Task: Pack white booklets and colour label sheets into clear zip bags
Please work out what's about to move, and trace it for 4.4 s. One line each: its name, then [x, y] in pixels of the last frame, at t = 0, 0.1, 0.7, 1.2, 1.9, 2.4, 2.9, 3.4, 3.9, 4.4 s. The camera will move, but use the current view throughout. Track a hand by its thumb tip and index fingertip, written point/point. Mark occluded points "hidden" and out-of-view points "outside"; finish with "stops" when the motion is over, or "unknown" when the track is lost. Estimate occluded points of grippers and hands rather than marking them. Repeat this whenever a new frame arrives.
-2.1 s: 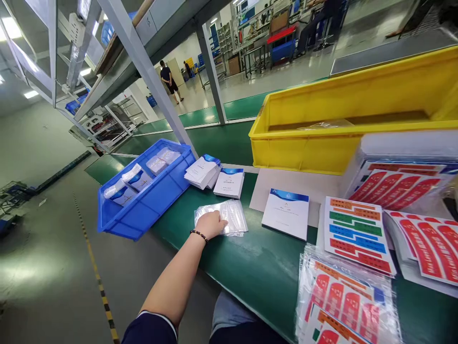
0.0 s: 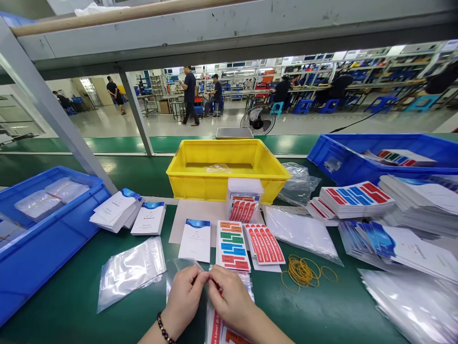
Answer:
clear zip bag: [192, 284] [192, 284] [191, 284] [206, 290] [188, 313] [182, 319] [183, 314] [256, 298] stops
white booklet: [195, 240] [195, 240] [195, 240] [195, 240] [195, 240] [194, 241] [193, 240] [173, 281] [182, 310] [232, 300]
left hand: [205, 270]/[201, 289] [206, 271]/[201, 291] [205, 269]/[203, 283] [206, 275]/[199, 291] [180, 288]/[180, 299] [184, 287]/[176, 303] [173, 261]/[186, 281] [172, 265]/[180, 267] [179, 285]/[190, 295] [224, 288]/[235, 298]
right hand: [212, 281]/[212, 292] [212, 279]/[213, 293] [211, 283]/[205, 282] [216, 266]/[213, 273] [203, 304]/[206, 312] [200, 261]/[195, 254] [200, 260]/[198, 265] [255, 329]/[259, 327] [239, 270]/[240, 280] [238, 268]/[232, 249]

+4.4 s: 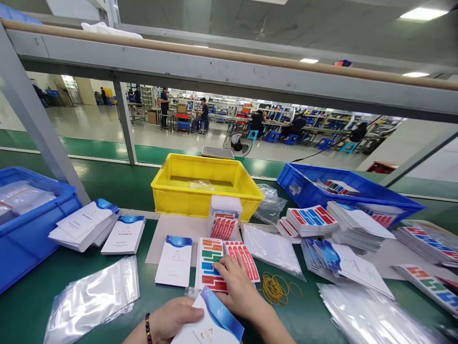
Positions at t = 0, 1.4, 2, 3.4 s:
clear zip bag: [235, 322] [235, 322] [235, 322] [206, 327]
white booklet: [211, 327] [200, 314] [205, 314] [230, 267]
multicolour label sheet: [212, 264] [200, 312] [203, 311] [232, 263]
red label sheet: [244, 260] [239, 260] [240, 261] [229, 267]
left hand: [204, 314]/[215, 325] [201, 285]/[209, 292] [201, 286]/[211, 295] [207, 312]/[204, 316]
right hand: [217, 290]/[212, 269] [242, 279]/[236, 276] [248, 277]/[240, 270] [242, 263]/[239, 256]

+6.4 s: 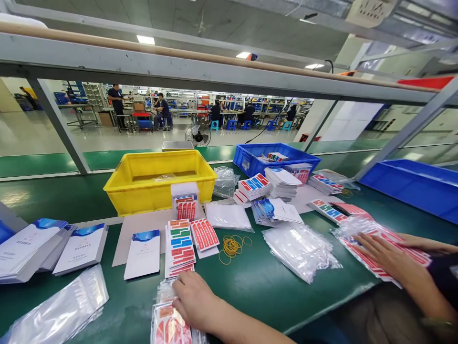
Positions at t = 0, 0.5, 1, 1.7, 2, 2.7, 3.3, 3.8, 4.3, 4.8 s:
clear zip bag: [172, 317] outside hidden hidden hidden hidden hidden hidden hidden hidden
small pile of packed bags: [173, 322] outside [176, 325] [179, 311] [191, 269] [186, 211] hidden hidden hidden hidden
thick stack of packed bags: [185, 202] [185, 202] [185, 202] [185, 202] [185, 202] [185, 202] [185, 201] [186, 203] [173, 200] [150, 207]
right hand: [174, 303]/[177, 294] outside/[171, 312] [191, 323]/[183, 304] [193, 313]/[182, 298] [200, 264]/[189, 261] [194, 218]/[196, 216] [189, 196]/[189, 188] [189, 215]/[189, 203] [175, 213]/[172, 205] [156, 220]/[157, 205]

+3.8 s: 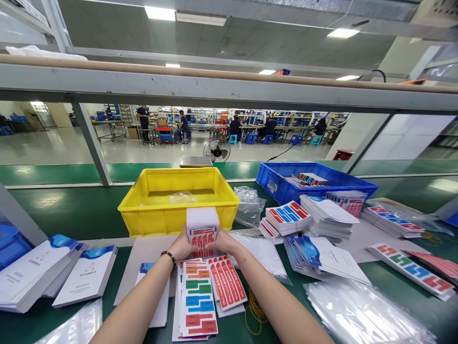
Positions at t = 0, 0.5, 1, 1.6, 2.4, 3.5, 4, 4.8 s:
thick stack of packed bags: [203, 231] [188, 227] [163, 232] [161, 234] stops
white booklet: [152, 294] [152, 294] [152, 294] [152, 294] [152, 294] [148, 314] [148, 314] [139, 324]
multicolour label sheet: [198, 297] [198, 297] [198, 297] [198, 297] [192, 304] [188, 305] stops
red label sheet: [227, 281] [227, 281] [227, 281] [227, 281] [227, 281] [223, 299] [224, 295] [217, 302]
stack of white booklets: [152, 295] [152, 295] [152, 295] [152, 295] [152, 295] [147, 315] [147, 317] [142, 322]
stack of multicolour label sheets: [196, 300] [196, 300] [196, 300] [196, 300] [191, 304] stops
stack of red label sheets: [227, 284] [227, 284] [227, 284] [227, 284] [227, 284] [223, 302] [224, 298] [215, 309]
left hand: [202, 250]/[196, 226] [179, 245]/[182, 229] [155, 227]/[157, 221] [150, 222]/[142, 216] [196, 343]/[202, 302] [163, 290]/[159, 275] [163, 290]/[159, 275] [83, 336]/outside
right hand: [206, 248]/[206, 231] [190, 244]/[187, 233] [167, 249]/[170, 230] [171, 239]/[180, 221] [174, 267]/[178, 273] [218, 289]/[225, 260] [238, 322]/[220, 288] [198, 318]/[192, 312]

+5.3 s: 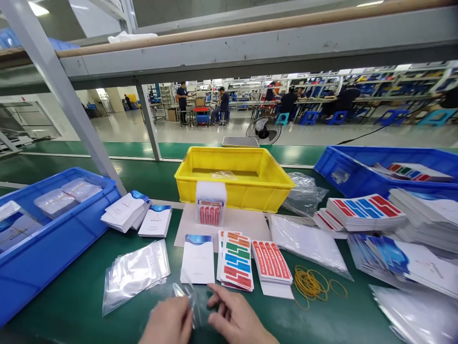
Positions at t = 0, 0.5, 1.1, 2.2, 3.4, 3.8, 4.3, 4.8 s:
clear zip bag: [182, 306] [187, 319] [187, 317] [201, 329] hidden hidden hidden hidden
white booklet: [198, 259] [198, 259] [198, 259] [195, 259] [247, 318] [230, 316] [237, 306] [233, 308]
multicolour label sheet: [237, 259] [237, 259] [237, 259] [237, 259] [236, 257] [244, 292] [239, 303] [233, 306]
left hand: [187, 311]/[186, 323] [207, 289]/[206, 313] [211, 308]/[205, 333] [186, 315]/[192, 327] [242, 316]/[255, 325] [226, 272]/[241, 290] [231, 288]/[243, 302] [231, 287]/[242, 298]
right hand: [211, 314]/[204, 290] [219, 315]/[203, 293] [214, 310]/[215, 327] [209, 287]/[202, 282] [247, 239]/[247, 242] [250, 255]/[256, 262] [211, 217]/[202, 204] [245, 216]/[242, 216]

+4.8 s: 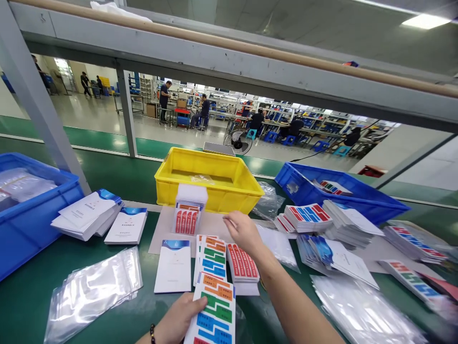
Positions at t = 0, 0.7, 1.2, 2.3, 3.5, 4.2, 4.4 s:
clear zip bag: hidden [249, 324] [249, 324] [213, 333] [209, 327] [210, 332] [211, 336]
white booklet: [212, 315] [216, 319] [204, 307] [219, 267] hidden hidden hidden
multicolour label sheet: [213, 313] [220, 314] [209, 304] [226, 261] hidden hidden hidden
red label sheet: [243, 262] [244, 256] [241, 256] [222, 267] [209, 338] [212, 341] outside
left hand: [212, 294]/[220, 304] [218, 298]/[222, 307] [201, 275]/[209, 283] [204, 315]/[208, 326] [205, 287]/[203, 295] [211, 297]/[204, 305] [213, 301]/[206, 309]
right hand: [226, 221]/[222, 221] [237, 261]/[240, 265] [250, 272]/[240, 262] [241, 257]/[241, 254] [217, 315]/[210, 308] [214, 303]/[216, 307] [214, 306]/[217, 308]

